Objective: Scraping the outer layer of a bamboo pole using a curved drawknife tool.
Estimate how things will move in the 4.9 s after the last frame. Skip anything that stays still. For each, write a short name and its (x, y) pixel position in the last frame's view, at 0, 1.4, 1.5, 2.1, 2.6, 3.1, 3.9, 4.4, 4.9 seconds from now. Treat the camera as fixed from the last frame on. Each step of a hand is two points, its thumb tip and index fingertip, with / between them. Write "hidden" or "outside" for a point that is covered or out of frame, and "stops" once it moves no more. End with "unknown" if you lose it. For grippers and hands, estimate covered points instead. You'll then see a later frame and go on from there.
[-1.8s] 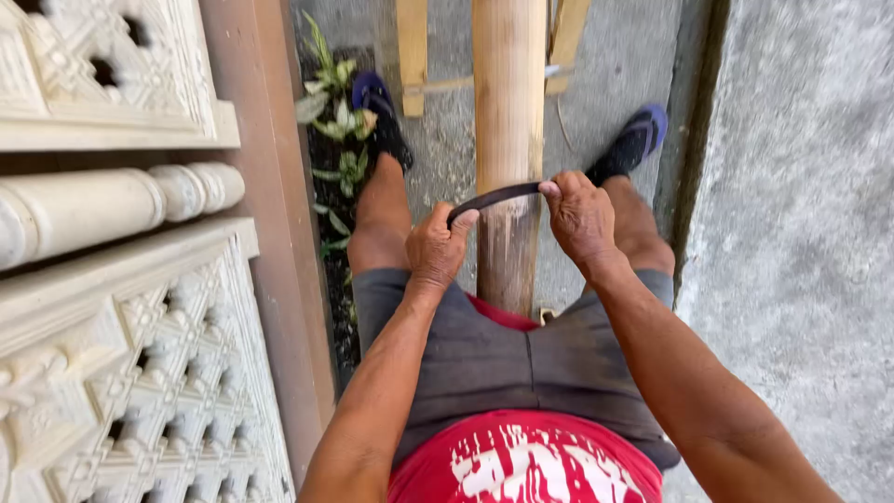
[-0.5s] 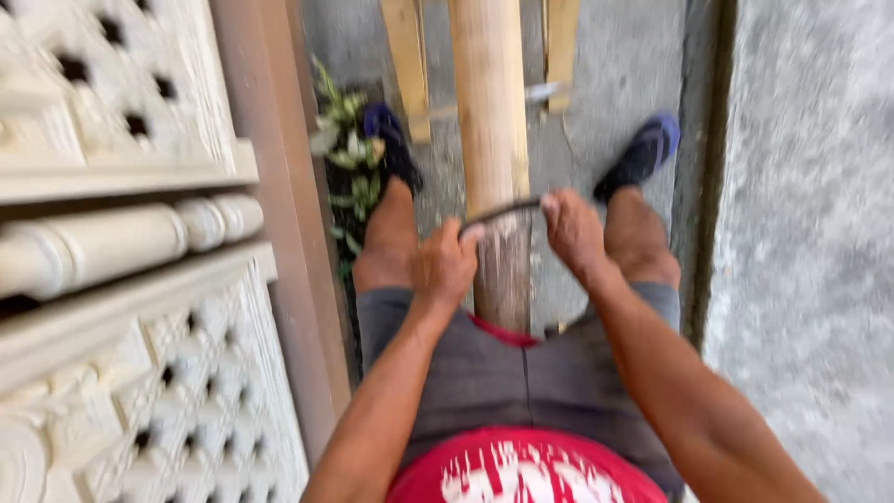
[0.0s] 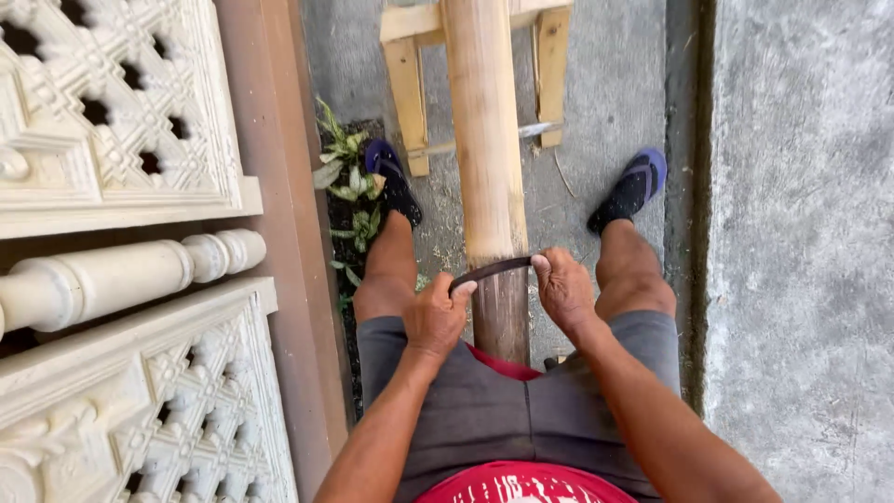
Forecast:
curved metal knife: (492, 268) (478, 237) (480, 251) (497, 274) (365, 299) (332, 347) (503, 325) (497, 303) (490, 268)
left hand: (471, 267)/(452, 272) (460, 252)/(442, 260) (462, 266)/(445, 269) (484, 290)/(474, 299) (370, 335)/(378, 340) (341, 391)/(350, 400) (468, 360)/(462, 351) (453, 324)/(410, 268) (440, 236)/(429, 231)
right hand: (533, 254)/(541, 256) (525, 217)/(540, 229) (527, 240)/(542, 250) (544, 263)/(557, 265) (495, 286)/(505, 242) (478, 282)/(481, 238) (560, 243)/(541, 250) (581, 247)/(572, 242) (564, 216)/(559, 207)

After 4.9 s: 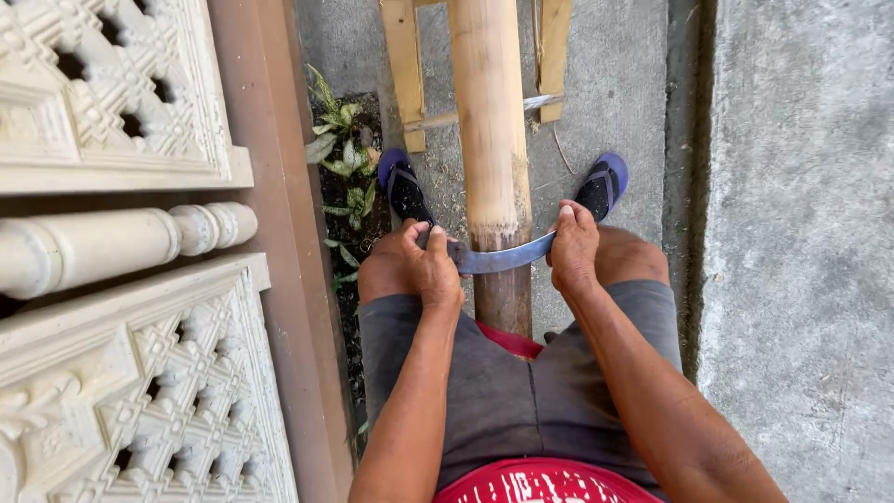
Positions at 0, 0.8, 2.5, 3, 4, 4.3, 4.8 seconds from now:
curved metal knife: (489, 261) (490, 246) (486, 233) (487, 214) (482, 239) stops
left hand: (438, 228)/(427, 224) (443, 200)/(433, 192) (434, 189)/(425, 188) (440, 174)/(432, 173) (434, 203)/(426, 198) stops
right hand: (564, 207)/(559, 199) (556, 207)/(551, 194) (550, 214)/(540, 203) (566, 192)/(557, 188) (556, 191)/(544, 183) stops

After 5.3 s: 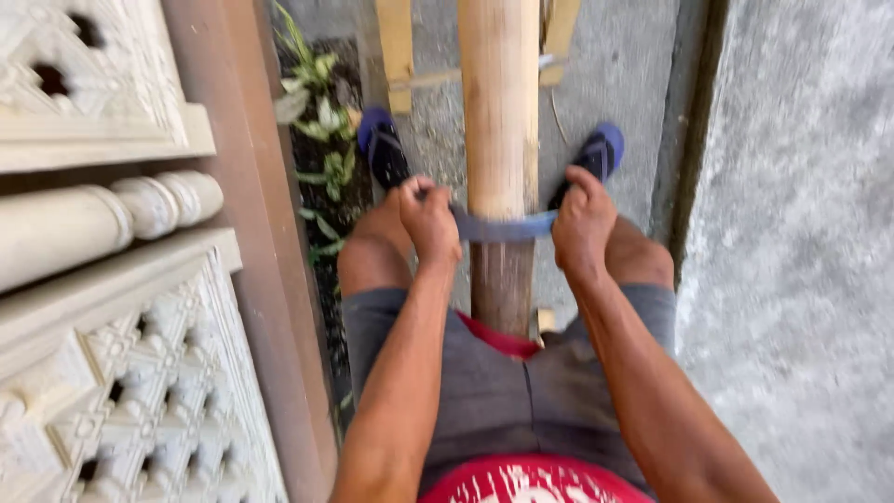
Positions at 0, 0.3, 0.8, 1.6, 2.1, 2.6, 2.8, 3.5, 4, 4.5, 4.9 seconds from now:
curved metal knife: (494, 231) (495, 223) (498, 237) (504, 234) (499, 221) (503, 234) (499, 234) (502, 222) (502, 223) (509, 190) (511, 173)
left hand: (445, 191)/(436, 187) (443, 183)/(434, 180) (450, 189)/(440, 183) (450, 186)/(444, 180) (448, 179)/(439, 172) (451, 179)/(444, 170) (451, 181)/(441, 172) (452, 186)/(441, 179) (449, 184)/(437, 176) (503, 199)/(490, 183) (485, 197)/(468, 198)
right hand: (579, 189)/(569, 175) (583, 182)/(569, 167) (582, 191)/(571, 177) (587, 197)/(574, 181) (586, 187)/(575, 174) (579, 198)/(578, 181) (583, 194)/(575, 179) (589, 179)/(576, 169) (588, 177)/(574, 167) (580, 154)/(567, 149) (557, 170)/(571, 151)

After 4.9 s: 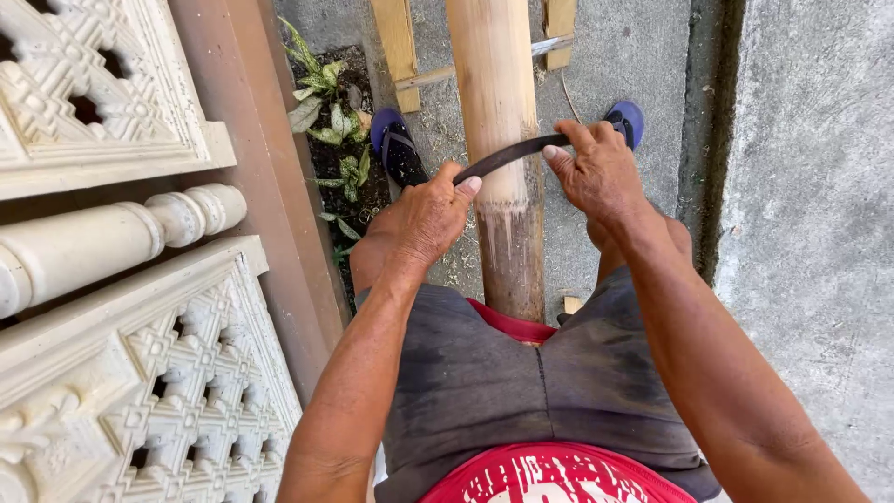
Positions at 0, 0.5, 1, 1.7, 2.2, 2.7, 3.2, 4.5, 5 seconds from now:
curved metal knife: (503, 155) (507, 194) (510, 190) (501, 203) (501, 195) (509, 225) (502, 196) (480, 64) (314, 242)
left hand: (477, 180)/(463, 183) (494, 204)/(473, 205) (498, 207)/(478, 211) (491, 208)/(474, 212) (490, 207)/(471, 210) (491, 220)/(475, 219) (486, 203)/(466, 205) (452, 120)/(444, 125) (339, 276)/(355, 283)
right hand: (549, 148)/(564, 128) (544, 178)/(553, 171) (545, 179)/(553, 174) (543, 187)/(556, 184) (542, 188)/(557, 185) (549, 207)/(565, 198) (538, 187)/(555, 184) (549, 100)/(579, 69) (479, 193)/(476, 158)

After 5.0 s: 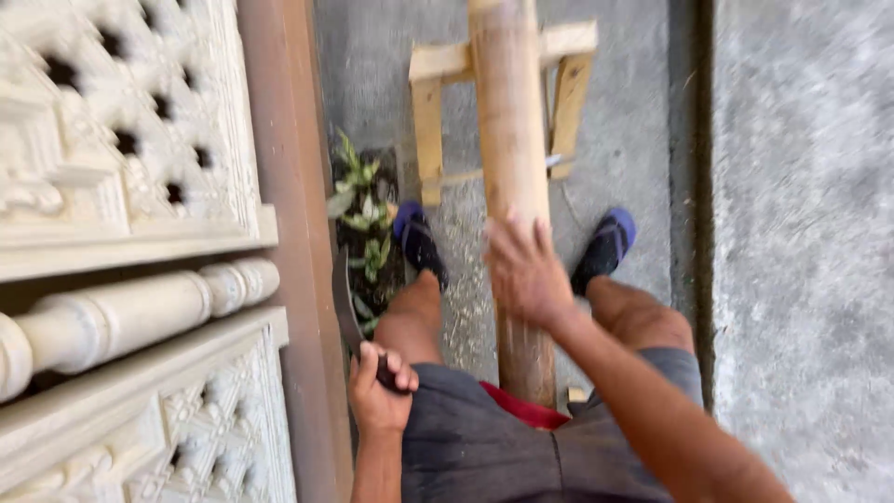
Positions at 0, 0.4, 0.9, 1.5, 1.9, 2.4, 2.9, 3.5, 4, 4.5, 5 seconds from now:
curved metal knife: (345, 310) (365, 304) (435, 304) (420, 298) (434, 296) (470, 265) (472, 277) (472, 289) (435, 252) (407, 285) (411, 263)
thick bamboo pole: (514, 168) (514, 168) (514, 168) (514, 168) (499, 177) (516, 111) (494, 99) (499, 134) (498, 144) stops
left hand: (365, 342)/(378, 350) (380, 340)/(384, 347) (435, 333)/(436, 339) (432, 331)/(433, 334) (447, 325)/(447, 326) (473, 285)/(468, 283) (476, 286)/(484, 284) (479, 308)/(478, 306) (448, 288)/(447, 285) (416, 327)/(408, 311) (418, 311)/(414, 303)
right hand: (491, 272)/(488, 244) (505, 361)/(491, 331) (500, 392)/(501, 386) (520, 348)/(516, 335) (503, 341)/(528, 303) (519, 309)/(507, 268) (502, 302)/(520, 266) (496, 327)/(536, 283) (538, 353)/(544, 353) outside (676, 502)/(671, 492)

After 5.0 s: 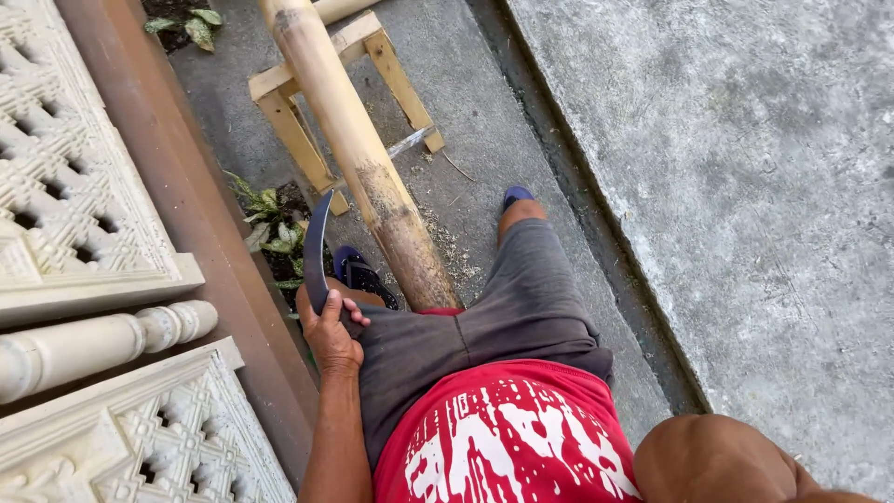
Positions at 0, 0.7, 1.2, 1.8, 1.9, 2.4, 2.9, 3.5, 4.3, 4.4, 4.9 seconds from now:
curved metal knife: (314, 251) (301, 259) (294, 210) (353, 162) (356, 156) (359, 146) (375, 160) (373, 154) (392, 189) (390, 182) (393, 191)
left hand: (334, 289)/(333, 285) (321, 291)/(314, 282) (303, 247)/(313, 256) (343, 192)/(352, 203) (344, 178)/(352, 191) (347, 153)/(349, 170) (361, 170)/(359, 189) (361, 160)/(359, 175) (377, 193)/(370, 210) (373, 184)/(368, 202) (378, 196)/(372, 213)
right hand: (565, 346)/(558, 340) (508, 258)/(512, 268) unknown

